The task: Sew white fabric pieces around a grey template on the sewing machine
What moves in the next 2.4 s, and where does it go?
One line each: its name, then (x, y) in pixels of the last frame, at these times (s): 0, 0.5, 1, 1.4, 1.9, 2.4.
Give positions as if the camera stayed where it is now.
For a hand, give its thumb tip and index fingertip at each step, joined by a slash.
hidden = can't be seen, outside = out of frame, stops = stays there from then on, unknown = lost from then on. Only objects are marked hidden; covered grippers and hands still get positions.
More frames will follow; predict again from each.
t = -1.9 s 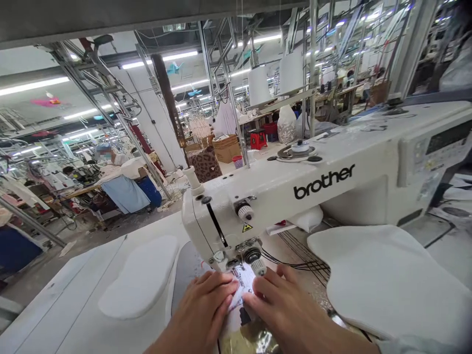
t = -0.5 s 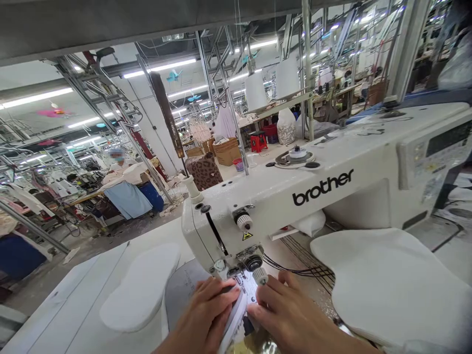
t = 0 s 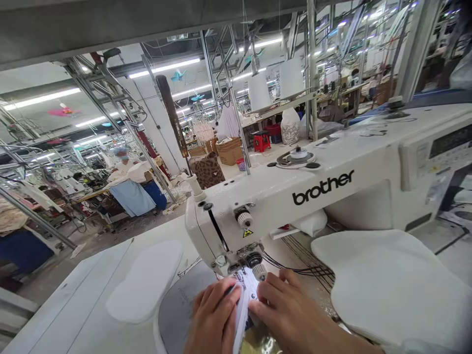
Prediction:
grey template: (193, 317) (194, 326) (197, 336) (202, 341) (204, 347) outside
white padded fabric piece: (199, 321) (200, 329) (203, 338) (208, 343) (210, 350) outside
left hand: (232, 306)/(241, 291) (231, 304)/(242, 289) (233, 309)/(242, 291) (231, 305)/(239, 286) (229, 301)/(238, 282) (231, 301)/(238, 281)
right hand: (261, 308)/(263, 316) (260, 312)/(251, 304) (263, 311)/(254, 310) (261, 306)/(250, 300) (266, 306)/(251, 305) (270, 342)/(256, 353)

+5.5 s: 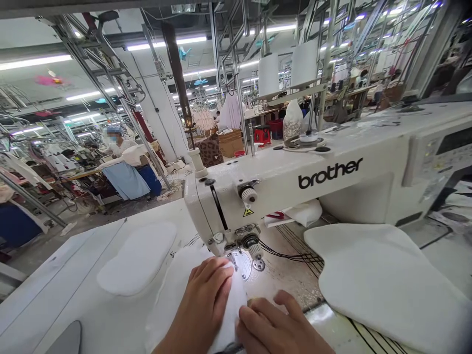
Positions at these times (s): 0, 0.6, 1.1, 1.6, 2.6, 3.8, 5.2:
white padded fabric piece: (193, 300) (191, 294) (190, 295) (193, 296) (191, 307) (208, 307) (205, 307)
left hand: (225, 280)/(237, 273) (223, 291)/(236, 292) (225, 296)/(240, 293) (224, 291)/(241, 285) (227, 292)/(241, 278) (230, 306)/(236, 283) (223, 284)/(229, 265)

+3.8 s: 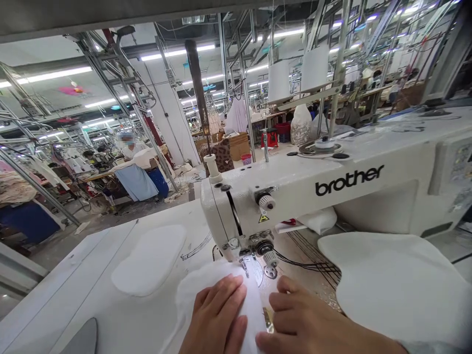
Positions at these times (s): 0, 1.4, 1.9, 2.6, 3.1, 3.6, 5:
white padded fabric piece: (220, 313) (217, 312) (209, 348) outside outside outside outside
left hand: (242, 313)/(248, 289) (234, 289)/(240, 270) outside/(189, 350) outside outside outside (155, 326)/(166, 315)
right hand: (265, 348)/outside (260, 309)/(275, 327) outside/(232, 344) outside/(218, 353) outside outside/(230, 326) (239, 340)/(236, 304)

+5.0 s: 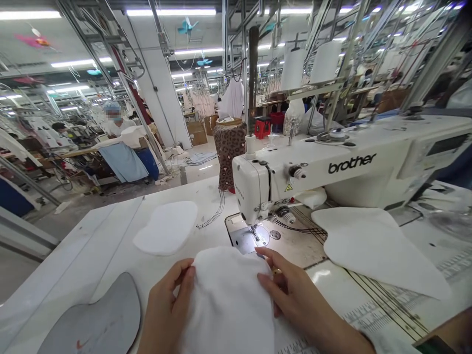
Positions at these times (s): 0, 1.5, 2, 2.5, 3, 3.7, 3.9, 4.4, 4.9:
white padded fabric piece: (230, 305) (232, 303) (228, 287) (219, 274) (218, 271) (216, 277) (217, 271) (225, 249) (224, 246)
left hand: (196, 268)/(197, 264) (244, 335)/(245, 291) (245, 286)/(244, 257) (246, 269)/(248, 249) (242, 264)/(247, 245) (247, 271)/(253, 266) (245, 260)/(251, 249) (248, 240)/(253, 238) (249, 237)/(252, 248)
right hand: (260, 273)/(253, 254) (273, 261)/(252, 249) (290, 339)/(278, 332) (288, 298)/(270, 292) (275, 294)/(262, 287) (282, 294)/(264, 296) (283, 287)/(267, 288) (280, 254)/(275, 256) (276, 250)/(269, 250)

